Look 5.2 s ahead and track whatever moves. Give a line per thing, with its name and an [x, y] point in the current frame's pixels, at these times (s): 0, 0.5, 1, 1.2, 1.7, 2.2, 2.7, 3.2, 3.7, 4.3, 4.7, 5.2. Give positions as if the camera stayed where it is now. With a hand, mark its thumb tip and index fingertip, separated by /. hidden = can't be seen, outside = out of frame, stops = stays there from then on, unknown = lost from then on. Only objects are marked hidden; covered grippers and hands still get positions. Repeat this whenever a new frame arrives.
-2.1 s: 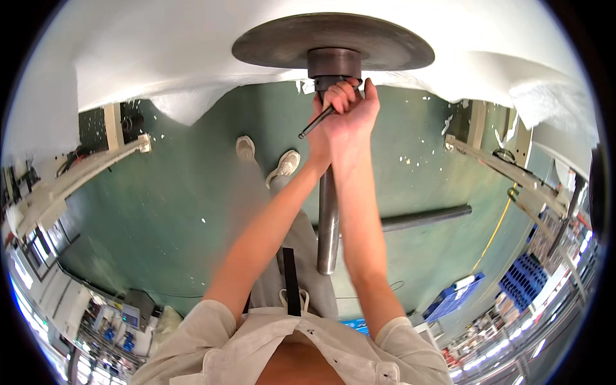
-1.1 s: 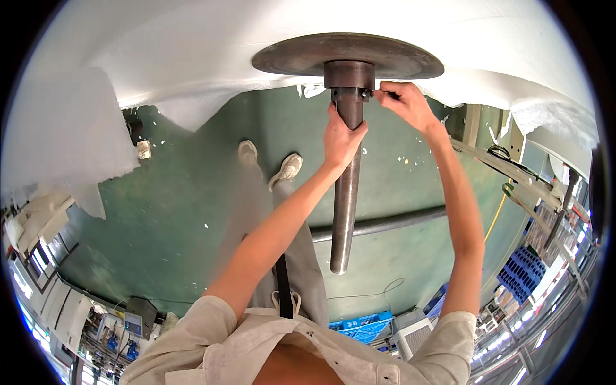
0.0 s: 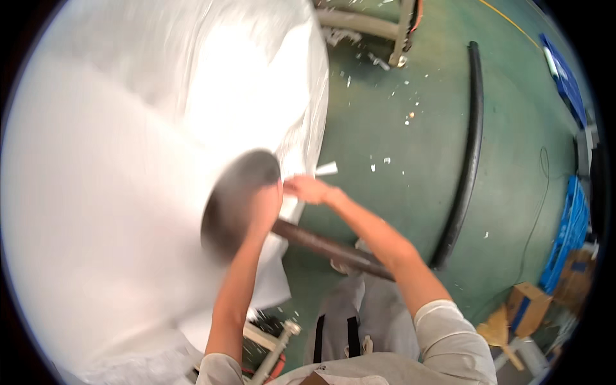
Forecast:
metal hex key: [283, 199] [286, 204] [285, 191] [280, 187] [276, 188] [278, 192] [282, 196] [288, 195] [284, 203] [291, 358] outside outside
left hand: [278, 187]/[274, 198] [284, 188]/[274, 196] [282, 179]/[272, 192] [277, 177]/[268, 190] [269, 172]/[267, 186] [274, 171]/[269, 182] [282, 175]/[277, 185] [287, 177]/[281, 187] [269, 194]/[264, 186] [307, 356]/[316, 350] outside outside
right hand: [280, 195]/[283, 191] [284, 202]/[287, 206] [283, 192]/[292, 197] [280, 190]/[288, 196] [277, 189]/[291, 195] [278, 191]/[291, 201] [282, 194]/[295, 206] [283, 197]/[300, 209] [281, 199]/[298, 205] [311, 344]/[314, 335] outside outside

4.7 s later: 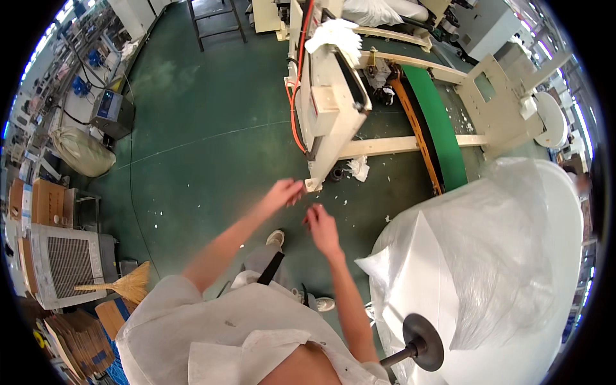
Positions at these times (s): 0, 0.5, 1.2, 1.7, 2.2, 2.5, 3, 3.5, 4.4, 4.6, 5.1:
metal hex key: [308, 220] [324, 93] hidden hidden hidden hidden hidden hidden hidden hidden hidden
left hand: [302, 184]/[305, 194] [270, 188]/[271, 190] [264, 191]/[267, 190] [336, 342]/[340, 336] outside outside outside [293, 378]/[309, 375] [267, 277]/[266, 274] [240, 278]/[238, 279] [255, 290]/[254, 288]
right hand: [311, 212]/[310, 212] [333, 114]/[336, 110] [330, 364]/[334, 365] outside outside outside outside outside outside outside outside

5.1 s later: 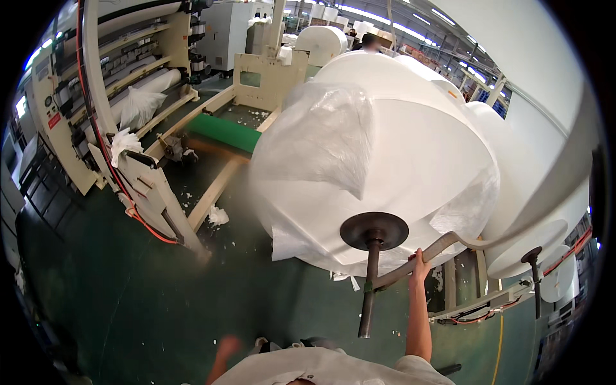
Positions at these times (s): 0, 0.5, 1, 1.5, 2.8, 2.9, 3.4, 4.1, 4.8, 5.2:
beige lifting strap with green loop: [443, 244] [453, 221] [413, 77] [421, 205] [366, 234] [345, 233] [322, 217] [262, 239] [109, 283] [109, 283]
steel shaft with round flange: [371, 279] [371, 279] [371, 279] [371, 279] [371, 279] [371, 279] [371, 279] [341, 243] [314, 209] [354, 223]
large white fabric roll: [375, 164] [375, 164] [375, 164] [375, 164] [375, 164] [375, 164] [375, 164] [331, 127] [293, 100] [313, 114]
left hand: [239, 344]/[238, 344] [237, 342]/[235, 342] [273, 301]/[272, 303] [263, 353]/[262, 354] outside outside outside outside outside [110, 381]/[113, 382]
right hand: [416, 245]/[414, 249] [416, 245]/[412, 247] [382, 246]/[379, 244] [373, 267]/[372, 262] [331, 268]/[336, 267] [315, 264]/[322, 264] [292, 256]/[297, 247] [172, 361]/[164, 345] [280, 259]/[285, 265] [322, 282]/[336, 283]

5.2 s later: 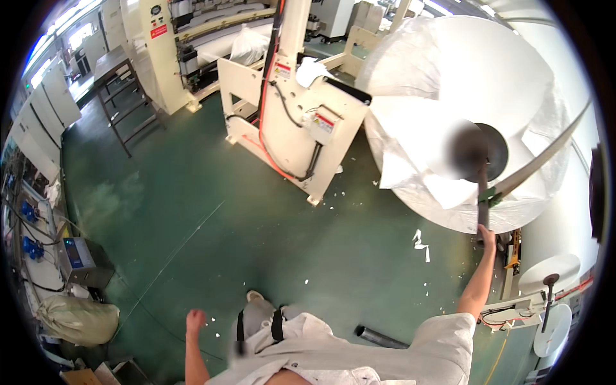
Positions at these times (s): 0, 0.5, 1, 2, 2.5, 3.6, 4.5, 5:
beige lifting strap with green loop: [537, 164] [520, 156] [535, 140] [419, 10] [399, 15] outside outside [370, 21]
steel shaft with round flange: [483, 197] [503, 195] [511, 216] [457, 157] [452, 144] [440, 135] [392, 92] [379, 91]
large white fabric roll: [467, 111] [473, 114] [470, 124] [420, 66] [422, 68] [406, 48] [360, 40] [356, 32]
left hand: [200, 311]/[202, 312] [236, 284]/[236, 286] [246, 209]/[246, 210] [213, 221]/[214, 223] [233, 218]/[234, 221] [366, 32]/[372, 25] [292, 135]/[298, 134] [353, 117]/[364, 132]
right hand: [478, 224]/[479, 230] [500, 228]/[505, 240] [507, 246]/[515, 257] [452, 172]/[468, 189] [446, 170]/[464, 186] [433, 163]/[448, 174] [375, 114]/[393, 123] [361, 118]/[381, 117]

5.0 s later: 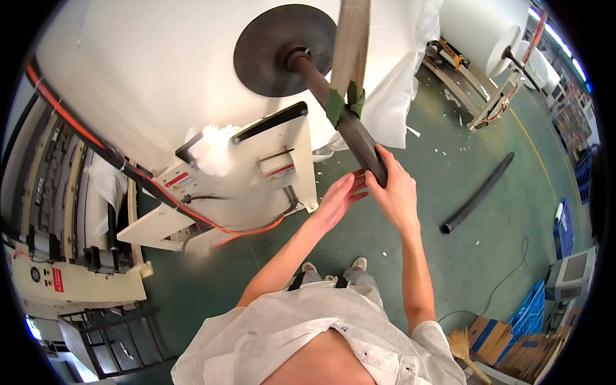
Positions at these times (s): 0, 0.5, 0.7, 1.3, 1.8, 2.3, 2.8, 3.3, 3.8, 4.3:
beige lifting strap with green loop: [351, 48] [354, 22] [334, 20] [288, 39] [204, 80] [189, 70] [198, 75] [177, 92] [135, 122] [135, 117]
steel shaft with round flange: [342, 116] [368, 106] [354, 109] [298, 114] [226, 156] [213, 168] [223, 171] [208, 173] [176, 193] [171, 189]
large white fabric roll: [226, 67] [279, 15] [265, 24] [304, 55] [235, 74] [191, 80] [201, 84] [183, 97] [152, 124] [149, 114]
left hand: [351, 174]/[366, 169] [344, 223]/[345, 224] [302, 274]/[299, 277] [304, 273]/[302, 274] [284, 250]/[286, 248] [248, 241]/[253, 237] [296, 296]/[297, 298] [288, 284]/[291, 284] [282, 296]/[286, 295] [281, 301]/[285, 301]
right hand: [373, 173]/[382, 146] [391, 166]/[402, 143] [374, 179]/[385, 149] [328, 189]/[326, 153] [248, 226]/[237, 219] [257, 246]/[247, 249] [273, 252]/[263, 256] [255, 244]/[247, 248] [209, 241]/[207, 247] [205, 243]/[201, 246]

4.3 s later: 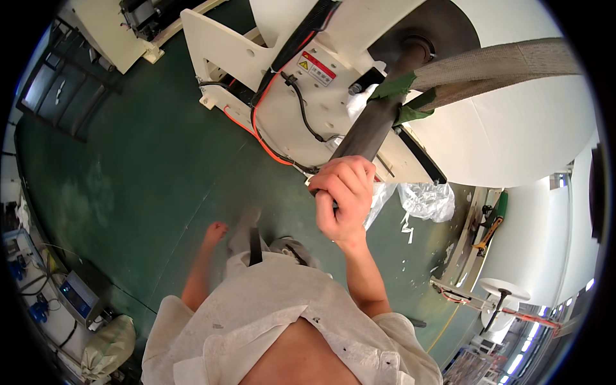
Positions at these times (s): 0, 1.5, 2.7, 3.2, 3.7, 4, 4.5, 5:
beige lifting strap with green loop: [481, 69] [472, 122] [462, 137] [432, 85] [439, 81] [374, 67] [391, 56] [385, 51]
steel shaft with round flange: [377, 114] [401, 163] [392, 160] [346, 125] [366, 130] [384, 122] [391, 125] [389, 116]
large white fabric roll: [491, 101] [500, 146] [451, 92] [417, 43] [471, 103] [480, 134] [469, 140] [471, 134]
left hand: [225, 224]/[227, 226] [354, 244]/[364, 226] [360, 260]/[358, 247] [308, 230]/[313, 206] [317, 207]/[314, 196] [315, 188]/[313, 182] [352, 186]/[333, 184] [355, 165]/[341, 166]
right hand: [325, 189]/[321, 188] [347, 238]/[345, 232] [380, 192]/[368, 183] [340, 150]/[323, 140] [342, 158]/[333, 151] [340, 170]/[341, 165] [349, 172]/[348, 167] [344, 152]/[348, 149]

